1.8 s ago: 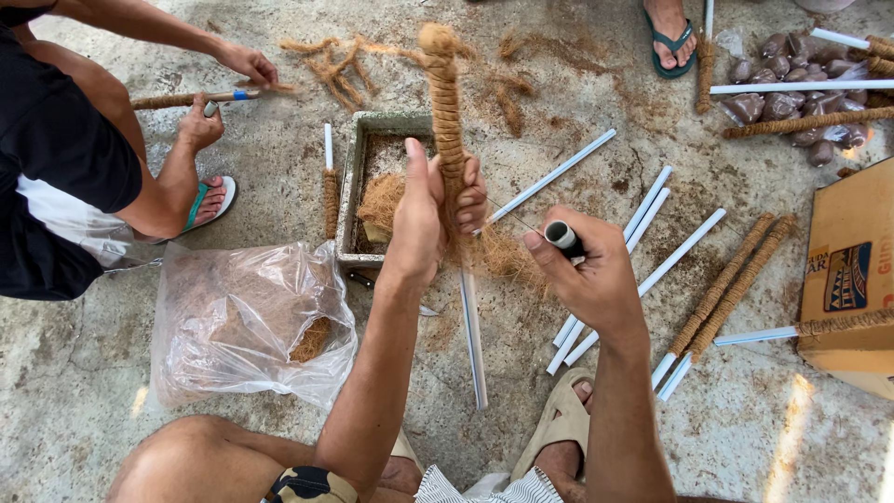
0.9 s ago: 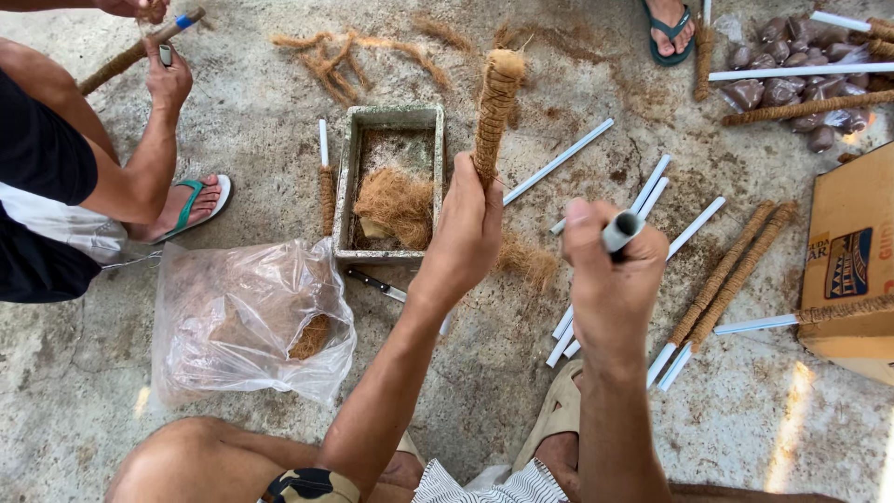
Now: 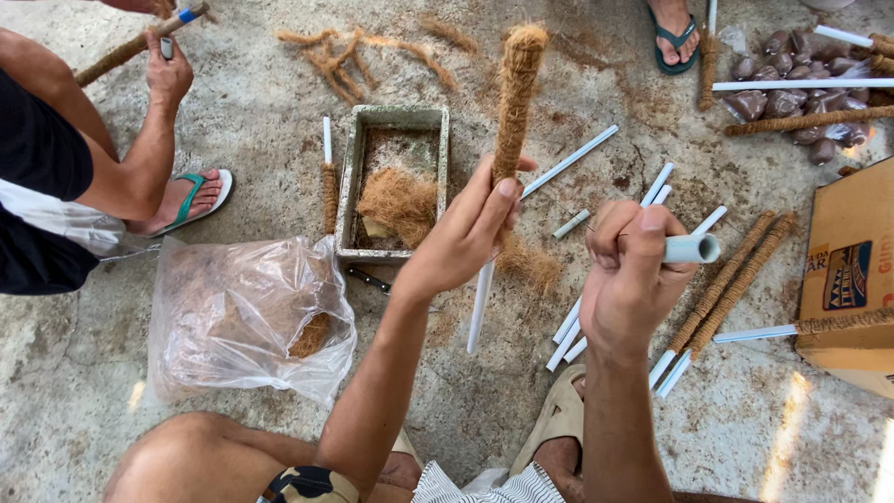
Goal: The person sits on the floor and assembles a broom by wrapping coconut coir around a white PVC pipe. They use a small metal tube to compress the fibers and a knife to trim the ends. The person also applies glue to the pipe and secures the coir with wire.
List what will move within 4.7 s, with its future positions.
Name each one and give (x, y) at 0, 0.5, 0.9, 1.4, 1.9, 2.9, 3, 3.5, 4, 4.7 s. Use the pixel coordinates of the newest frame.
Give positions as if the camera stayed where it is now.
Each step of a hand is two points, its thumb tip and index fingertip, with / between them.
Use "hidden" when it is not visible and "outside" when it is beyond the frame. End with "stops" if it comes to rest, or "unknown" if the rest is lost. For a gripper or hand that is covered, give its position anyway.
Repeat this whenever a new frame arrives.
coir-wrapped white PVC pipe: (501, 189) (481, 174) (481, 186) (454, 160) (514, 189) (495, 173) (489, 167) (480, 173) (466, 159) (508, 188)
short tube spool of black thread: (668, 250) (521, 306) (492, 336) (500, 326) (496, 323) (427, 382) (415, 390) (447, 388) (444, 393) (665, 220)
left hand: (512, 186)/(526, 173) (505, 168)/(497, 156) (514, 171)/(505, 147) (474, 152)/(467, 130) (510, 176)/(516, 136) (510, 166)/(511, 154) (503, 163)/(501, 146) (502, 162)/(498, 153) (487, 153)/(474, 150) (455, 178)/(527, 184)
right hand: (649, 224)/(614, 262) (499, 273)/(515, 310) (468, 283)/(492, 320) (463, 288)/(497, 328) (472, 279)/(495, 313) (396, 337)/(439, 370) (386, 337)/(427, 371) (415, 332)/(455, 373) (407, 342)/(444, 376) (677, 191)/(668, 227)

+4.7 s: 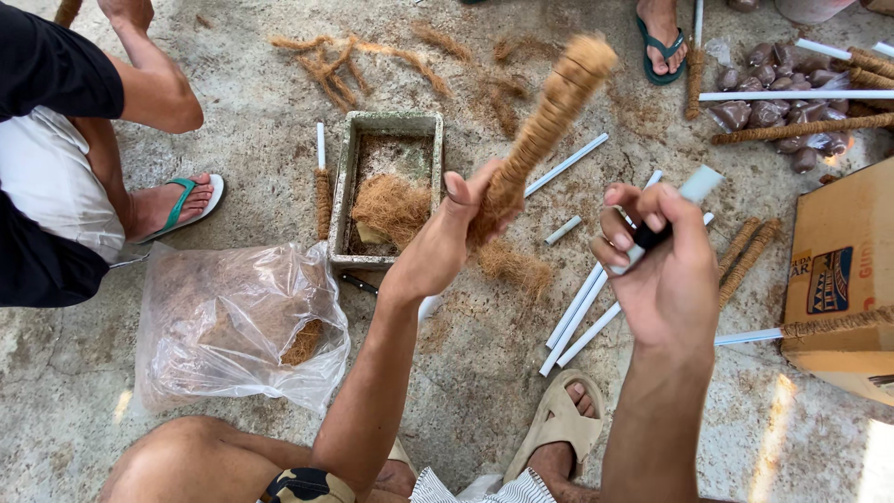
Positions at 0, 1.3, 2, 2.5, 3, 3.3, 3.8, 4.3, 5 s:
coir-wrapped white PVC pipe: (503, 196) (494, 260) (521, 244) (513, 205) (479, 196) (457, 198) (411, 194) (358, 182) (540, 251)
short tube spool of black thread: (657, 228) (552, 238) (565, 248) (539, 244) (474, 249) (459, 250) (460, 252) (550, 214) (567, 197)
left hand: (452, 186)/(522, 191) (539, 224)/(533, 275) (525, 206)/(553, 230) (481, 165)/(522, 210) (457, 158)/(477, 205) (437, 165)/(443, 220) (374, 177)/(412, 225) (310, 157)/(372, 203) (512, 226)/(503, 275)
right hand: (667, 199)/(659, 234) (548, 231)/(562, 209) (551, 213)/(562, 197) (677, 142)/(669, 157) (466, 256)/(457, 247) (459, 272)/(455, 252) (438, 257)/(445, 250) (544, 230)/(550, 211) (602, 184)/(579, 168)

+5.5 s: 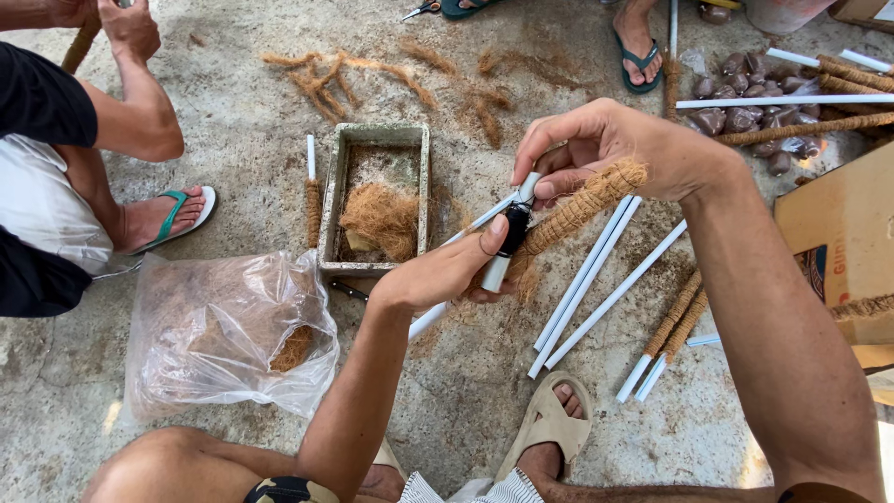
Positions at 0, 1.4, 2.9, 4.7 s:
coir-wrapped white PVC pipe: (528, 247) (467, 187) (432, 213) (427, 211)
short tube spool of black thread: (513, 231) (475, 182) (642, 254) (562, 117)
left hand: (500, 222)/(497, 278) (448, 172)/(480, 200) (439, 191)/(453, 193) (456, 179)/(456, 190)
right hand: (545, 197)/(516, 181) (496, 233)/(489, 222) (595, 262)/(580, 247) (609, 178)/(563, 203)

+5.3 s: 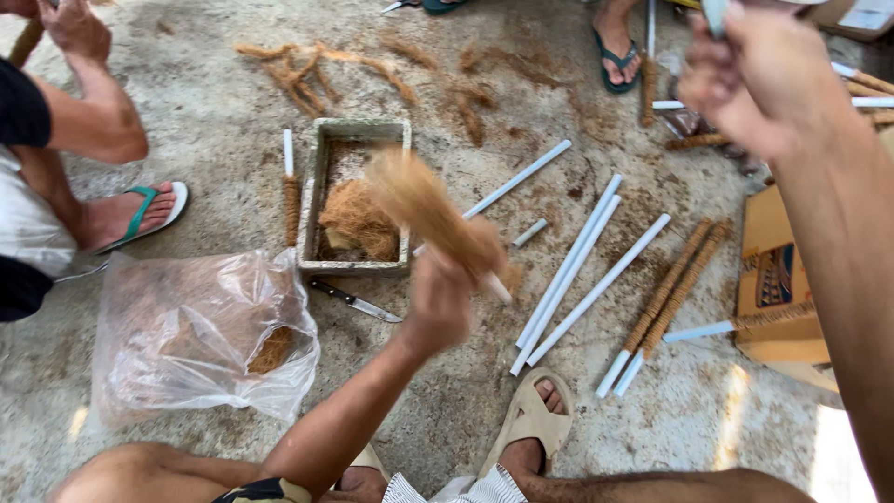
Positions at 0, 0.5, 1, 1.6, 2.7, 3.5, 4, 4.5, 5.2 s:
coir-wrapped white PVC pipe: (450, 240) (351, 200) (328, 196) (338, 190) (405, 305) (378, 305) stops
short tube spool of black thread: (717, 14) (775, 126) (781, 234) (699, 203) (568, 239) (513, 205) (513, 208) (528, 214) (548, 229)
left hand: (453, 256)/(489, 257) (324, 150)/(344, 152) (302, 148)/(324, 154) (319, 149)/(340, 164) (439, 298)/(422, 275) (469, 210)/(477, 220) (471, 210)/(492, 210) (484, 216)/(498, 212) (502, 228)/(510, 230)
right hand: (726, 13)/(718, 40) (780, 179)/(739, 201) (769, 274)/(767, 297) (753, 252)/(707, 275) (619, 261)/(609, 297) (562, 277)/(553, 282) (543, 279)/(526, 258) (539, 284)/(531, 248) (533, 270)/(541, 239)

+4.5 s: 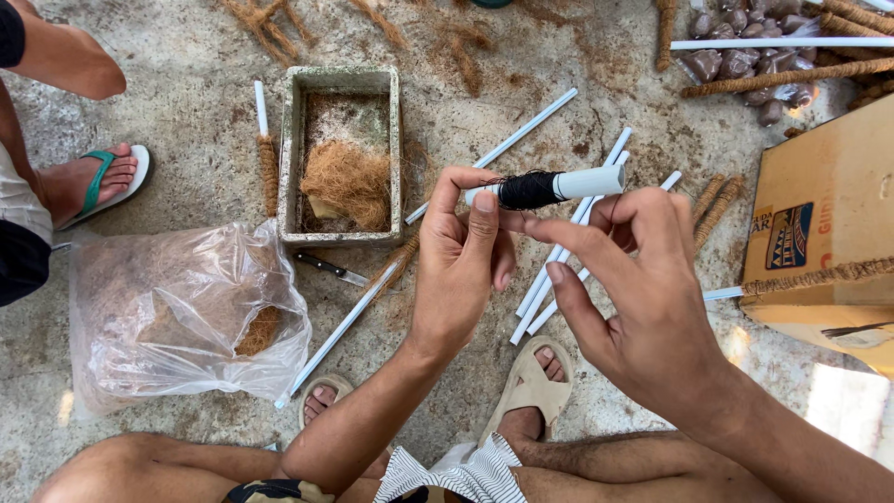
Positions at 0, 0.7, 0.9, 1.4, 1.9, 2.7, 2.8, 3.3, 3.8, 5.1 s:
short tube spool of black thread: (538, 189) (560, 209) (563, 216) (447, 143) (445, 158) (553, 325) (564, 331) (505, 222) (481, 172) (426, 139)
left hand: (487, 192)/(503, 186) (509, 207)/(516, 207) (508, 209)/(520, 208) (396, 139)/(427, 155) (393, 142)/(428, 158) (504, 259)/(524, 257) (514, 268)/(535, 264) (485, 216)/(479, 206) (427, 153)/(440, 174) (380, 121)/(400, 145)
right hand: (551, 271)/(543, 231) (542, 251)/(551, 216) (543, 240)/(550, 212) (539, 332)/(542, 326) (562, 309)/(542, 248) (522, 309)/(503, 262) (513, 306)/(496, 292) (613, 303)/(592, 314) (541, 343)/(529, 335) (585, 345)/(556, 348)

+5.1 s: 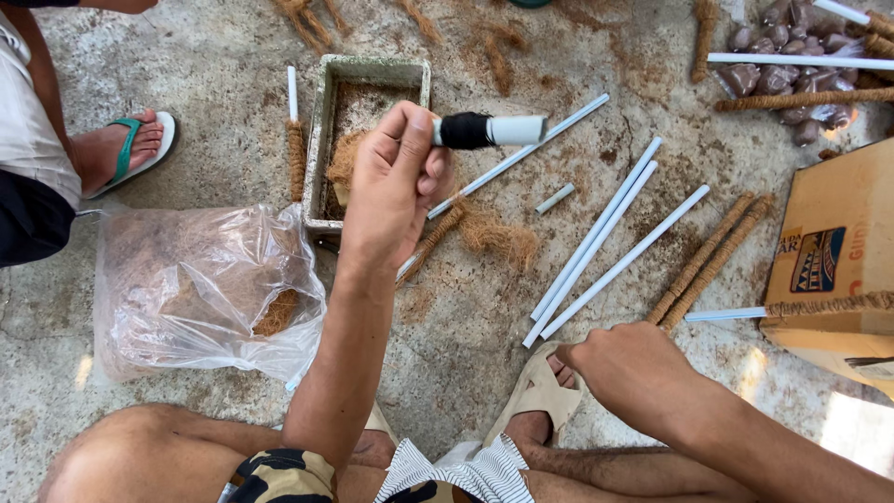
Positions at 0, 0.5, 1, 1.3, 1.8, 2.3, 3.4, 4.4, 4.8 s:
coir-wrapped white PVC pipe: (400, 274) (400, 274) (400, 274) (400, 274) (401, 275) (418, 260) (497, 264) (466, 275) (462, 270)
short tube spool of black thread: (475, 131) (568, 266) (465, 310) (459, 336) stops
left hand: (418, 113)/(436, 138) (527, 219)/(538, 226) (471, 297)/(464, 297) (462, 326)/(457, 318) (415, 274)/(404, 250) (426, 255)/(426, 248) (455, 204)/(469, 188) (509, 217)/(492, 165) (469, 204)/(475, 195)
right hand: (601, 353)/(570, 354) (548, 301)/(538, 205) (585, 317)/(588, 343) (665, 359)/(660, 369) (669, 366)/(675, 352) (629, 310)/(616, 289) (502, 213)/(502, 214) (522, 232)/(517, 233) (514, 257)/(514, 263)

